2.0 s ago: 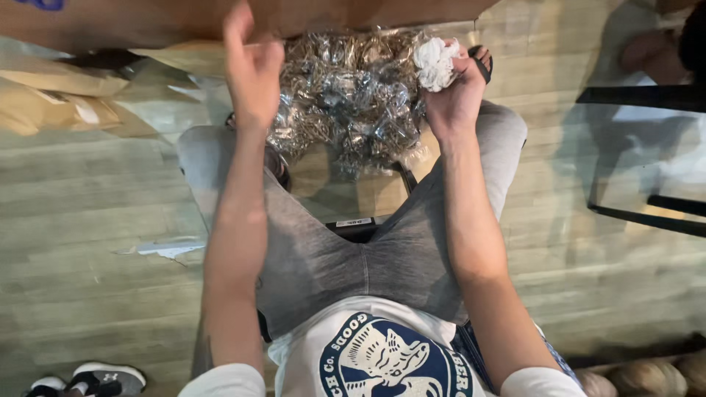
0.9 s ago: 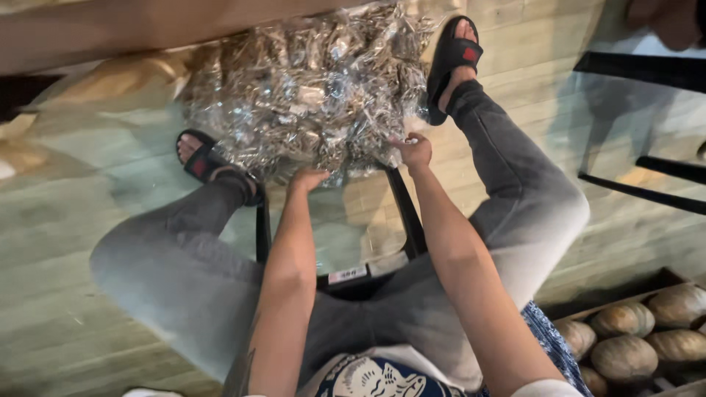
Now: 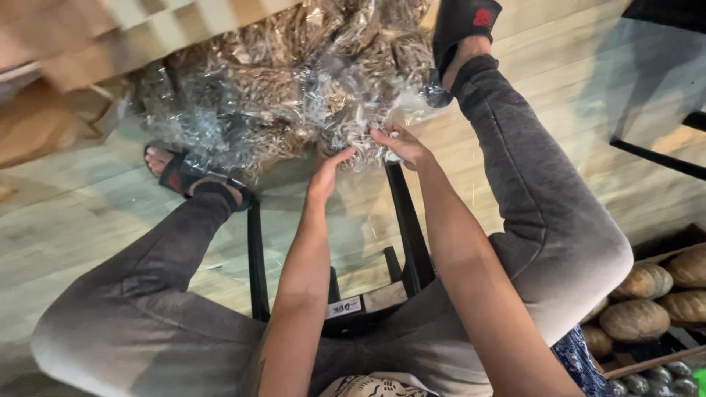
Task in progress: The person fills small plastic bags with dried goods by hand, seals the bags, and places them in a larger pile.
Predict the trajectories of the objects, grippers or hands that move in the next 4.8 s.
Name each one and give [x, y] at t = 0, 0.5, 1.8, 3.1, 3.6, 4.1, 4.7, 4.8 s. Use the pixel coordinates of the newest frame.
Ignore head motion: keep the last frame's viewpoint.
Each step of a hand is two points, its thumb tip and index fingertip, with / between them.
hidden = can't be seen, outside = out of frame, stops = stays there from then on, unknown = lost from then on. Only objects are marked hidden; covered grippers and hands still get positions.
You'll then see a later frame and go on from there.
crumpled white tissue: [392, 135] [293, 149] [376, 112] [277, 157] [169, 88] [332, 206] [339, 209] [341, 210]
bunch of clear bags of dried strips: [355, 130] [238, 113] hidden hidden hidden hidden hidden hidden
clear bag of dried strips: hidden hidden [355, 91] [262, 126] [123, 78] hidden hidden hidden
black plastic chair: [364, 315] [364, 315] [364, 315] [364, 315] [364, 315] [364, 315] [343, 305] [332, 308]
left hand: [370, 147]/[338, 129] [240, 154]/[192, 102] [357, 102]/[350, 104] [72, 190]/[72, 152] [54, 203]/[52, 167] [19, 219]/[8, 186] [32, 194]/[41, 161] [26, 174]/[37, 154]
right hand: [364, 130]/[381, 130] [258, 122]/[279, 108] [363, 104]/[389, 98] [268, 143]/[261, 111] [133, 116]/[131, 62] [302, 215]/[302, 202] [327, 296]/[361, 293] [320, 300]/[353, 293]

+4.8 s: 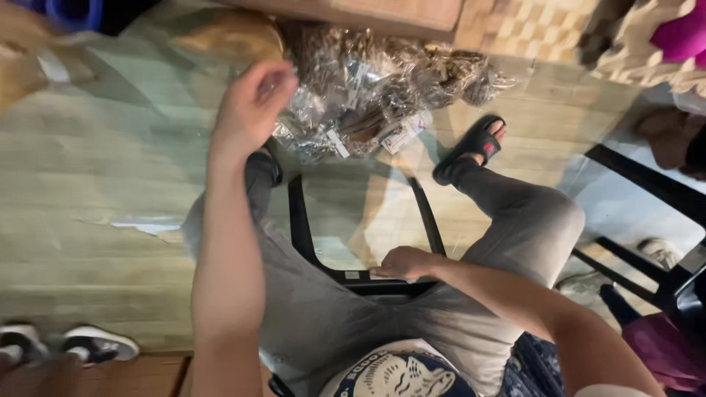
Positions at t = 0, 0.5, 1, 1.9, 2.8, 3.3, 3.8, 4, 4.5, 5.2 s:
crumpled white tissue: [410, 213] [435, 213] [429, 191] [417, 150] [478, 259] [389, 251] [430, 231] [449, 222] [414, 238] hidden
clear packet of brown sticks: [362, 131] [362, 131] [362, 131] [362, 131] [375, 119] [355, 125] [334, 116] [362, 136] [311, 100] [291, 90]
black plastic chair: [378, 288] [386, 239] [405, 265] stops
left hand: [291, 91]/[288, 81] [293, 76]/[279, 63] [344, 150]/[337, 124] [330, 112]/[320, 98] [417, 239]/[422, 183] [345, 241]/[387, 191] [384, 245]/[364, 187] [404, 235]/[416, 197] [337, 243]/[345, 186] [294, 207]/[308, 179]
right hand: [368, 279]/[396, 281] [391, 212]/[413, 220] [399, 158]/[403, 166] [395, 146]/[403, 139] [467, 294]/[472, 229] [366, 269]/[384, 227] [418, 270]/[399, 276] [423, 253]/[404, 245] [420, 261]/[394, 265] [398, 258]/[369, 259]

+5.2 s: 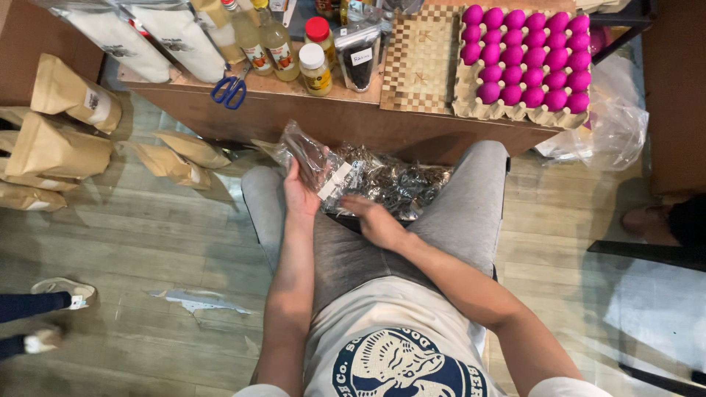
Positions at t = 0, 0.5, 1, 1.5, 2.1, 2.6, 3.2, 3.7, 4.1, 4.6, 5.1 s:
crumpled white tissue: hidden hidden [384, 190] [363, 165] [379, 162] [391, 159] [362, 174] [389, 153] [357, 167] [354, 176] [373, 184]
clear packet of brown sticks: [316, 163] [357, 183] [371, 187] [372, 196] [366, 184] [348, 175] [351, 177] [348, 175] [353, 189] [348, 182] [352, 74]
left hand: [296, 158]/[305, 150] [347, 171]/[347, 170] [373, 185]/[376, 187] [376, 192]/[381, 174] [366, 187]/[365, 170] [333, 159]/[340, 153] [341, 161]/[350, 158] [334, 160]/[344, 157] [342, 161]/[356, 157] [334, 159]/[335, 154] [339, 42]/[341, 68]
right hand: [362, 215]/[339, 205] [370, 193]/[358, 178] [382, 171]/[380, 170] [372, 178]/[366, 159] [395, 166]/[386, 149] [404, 160]/[401, 144] [357, 176]/[363, 157] [394, 160]/[403, 142] [351, 189]/[342, 180] [358, 190]/[352, 187] [377, 189]/[373, 188]

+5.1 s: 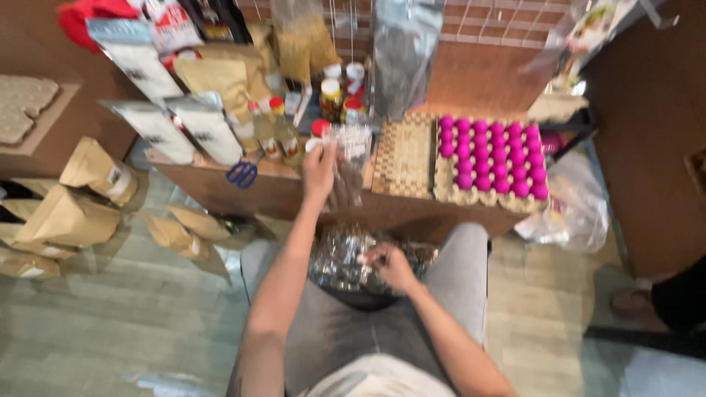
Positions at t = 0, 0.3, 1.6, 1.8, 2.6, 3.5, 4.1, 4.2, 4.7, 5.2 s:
crumpled white tissue: [364, 259] [366, 263] [371, 253] [393, 238] [385, 239] [374, 242] [367, 241] [368, 237] [415, 225] [348, 235]
clear packet of brown sticks: [347, 165] [351, 67] hidden hidden hidden hidden hidden hidden hidden hidden
clear packet of brown sticks: hidden hidden hidden hidden hidden [397, 271] [400, 269] [400, 266] [364, 241] [357, 238]
left hand: [337, 144]/[338, 162] [335, 28]/[343, 49] unknown
right hand: [368, 264]/[364, 263] [366, 268]/[364, 266] [383, 258]/[382, 261] [393, 249]/[393, 242] [383, 243]/[386, 238] [387, 240]/[379, 249] [375, 234]/[367, 234] [376, 232]/[373, 228] [427, 227]/[435, 219] [308, 299]/[310, 264]

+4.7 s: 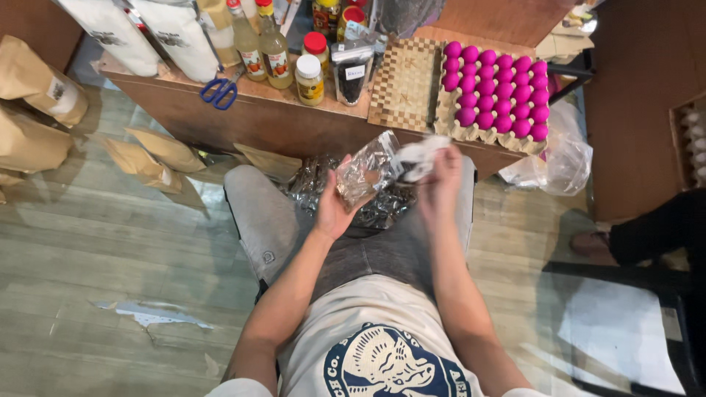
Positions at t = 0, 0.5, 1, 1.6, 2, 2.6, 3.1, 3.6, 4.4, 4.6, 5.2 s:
crumpled white tissue: [421, 157] [353, 162] [336, 172] hidden hidden [348, 156] [345, 160] [345, 158] [357, 159] [362, 164] [375, 178]
clear packet of brown sticks: [367, 171] [361, 167] [344, 161] [351, 165] [350, 173] [354, 188] [360, 193] [355, 192] [350, 195] [345, 192] [362, 196]
left hand: [332, 176]/[351, 163] [309, 172]/[350, 165] [299, 174]/[326, 167] [310, 176]/[339, 171] [294, 171]/[339, 164] [338, 205]/[352, 180] [326, 198]/[358, 180] [339, 200]/[356, 176] [341, 187]/[352, 169] [331, 179]/[344, 159] [357, 192]/[356, 173]
right hand: [435, 158]/[443, 151] [308, 227]/[311, 192] [338, 210]/[326, 189] [337, 222]/[312, 204] [377, 193]/[359, 170] [369, 186]/[345, 165] [371, 189]/[352, 166] [361, 189]/[342, 168] [373, 192]/[357, 168] [382, 190]/[369, 168] [373, 180]/[382, 168]

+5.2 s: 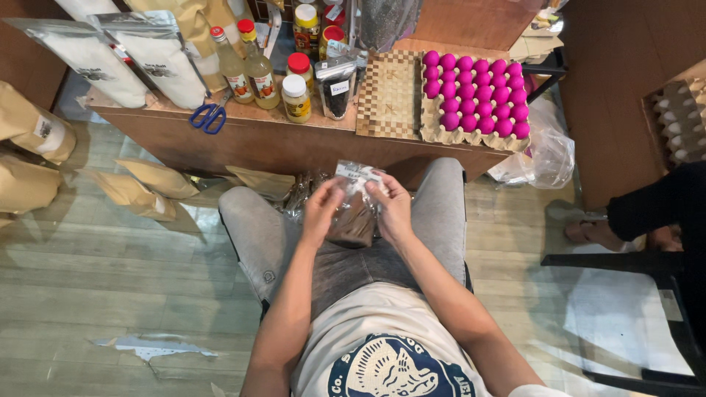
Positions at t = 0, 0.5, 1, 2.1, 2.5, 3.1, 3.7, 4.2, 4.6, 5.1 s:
crumpled white tissue: [366, 185] [394, 173] [343, 196] [342, 177] [320, 205] [347, 165] [345, 172] [347, 175] [362, 181] [366, 191]
clear packet of brown sticks: [355, 204] [370, 190] [347, 174] [329, 182] [328, 178] [338, 198] [340, 201] [341, 198] [335, 190] [365, 190]
left hand: [350, 200]/[347, 183] [361, 208]/[356, 183] [317, 189]/[346, 186] [302, 200]/[313, 168] [298, 198]/[312, 180] [318, 214]/[333, 178] [319, 216]/[338, 183] [337, 216]/[337, 176] [332, 212]/[328, 173] [365, 209]/[372, 189]
right hand: [365, 188]/[371, 175] [385, 179]/[400, 174] [351, 212]/[352, 185] [357, 207]/[337, 191] [341, 234]/[316, 215] [361, 191]/[342, 169] [362, 196]/[344, 173] [365, 203]/[346, 178] [371, 194]/[358, 179] [373, 179]/[362, 188]

